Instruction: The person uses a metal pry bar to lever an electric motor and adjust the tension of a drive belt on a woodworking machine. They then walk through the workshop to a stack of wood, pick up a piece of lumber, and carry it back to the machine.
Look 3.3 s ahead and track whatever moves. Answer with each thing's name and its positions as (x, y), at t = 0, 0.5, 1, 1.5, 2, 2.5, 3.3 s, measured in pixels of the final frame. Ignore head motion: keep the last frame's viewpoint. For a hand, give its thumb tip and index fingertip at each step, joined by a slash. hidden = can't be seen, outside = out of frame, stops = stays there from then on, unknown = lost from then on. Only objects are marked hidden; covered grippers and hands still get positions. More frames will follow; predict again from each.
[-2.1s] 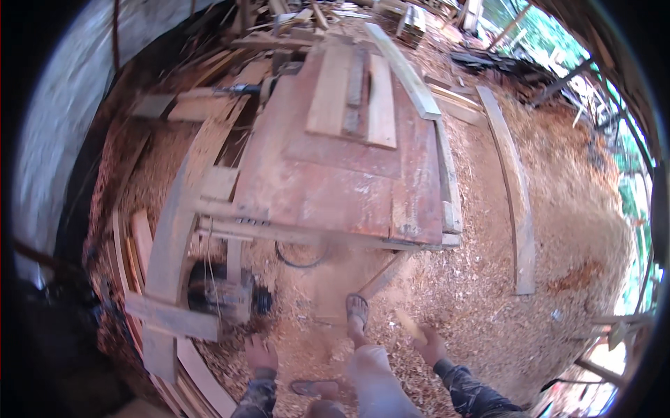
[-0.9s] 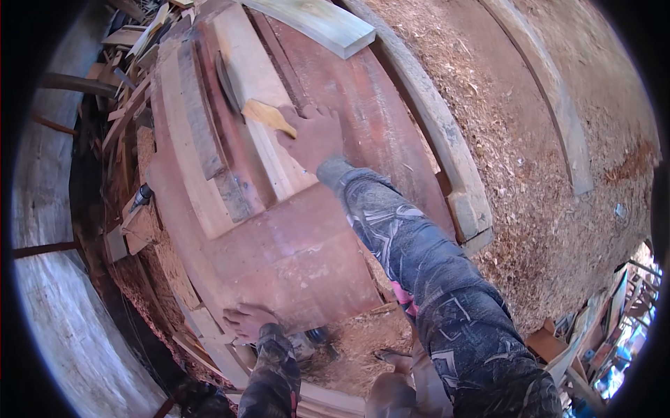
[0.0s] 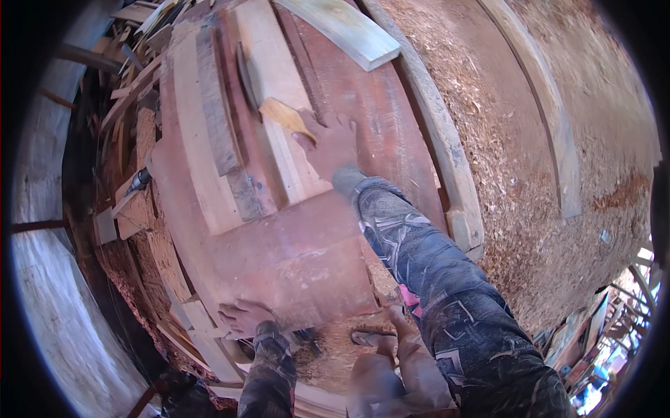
small yellowish paddle-shaped wood piece: (286, 118) (290, 115) (294, 109) stops
right hand: (301, 135)/(306, 113) (305, 133)/(308, 110) (307, 128)/(312, 104) (313, 126)/(315, 103) stops

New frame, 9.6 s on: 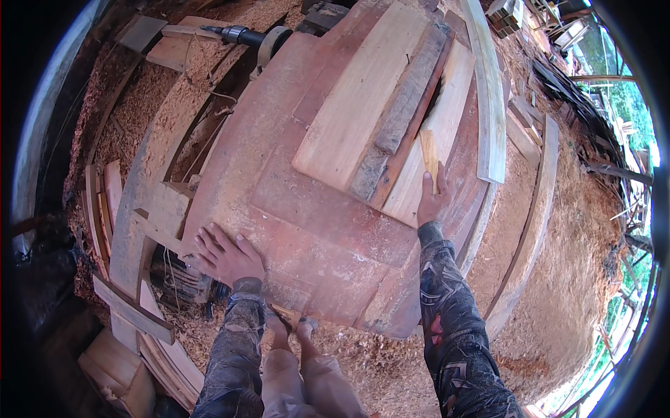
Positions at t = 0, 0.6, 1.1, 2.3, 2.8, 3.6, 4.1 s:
small yellowish paddle-shaped wood piece: (429, 155) (428, 155) (429, 154) (441, 158) (439, 157) (356, 367) hidden
right hand: (427, 174)/(439, 163) (426, 175)/(439, 163) (427, 175)/(439, 163) (429, 173)/(443, 167) (428, 172)/(441, 166) (360, 380)/(366, 369) (320, 351)/(326, 345)

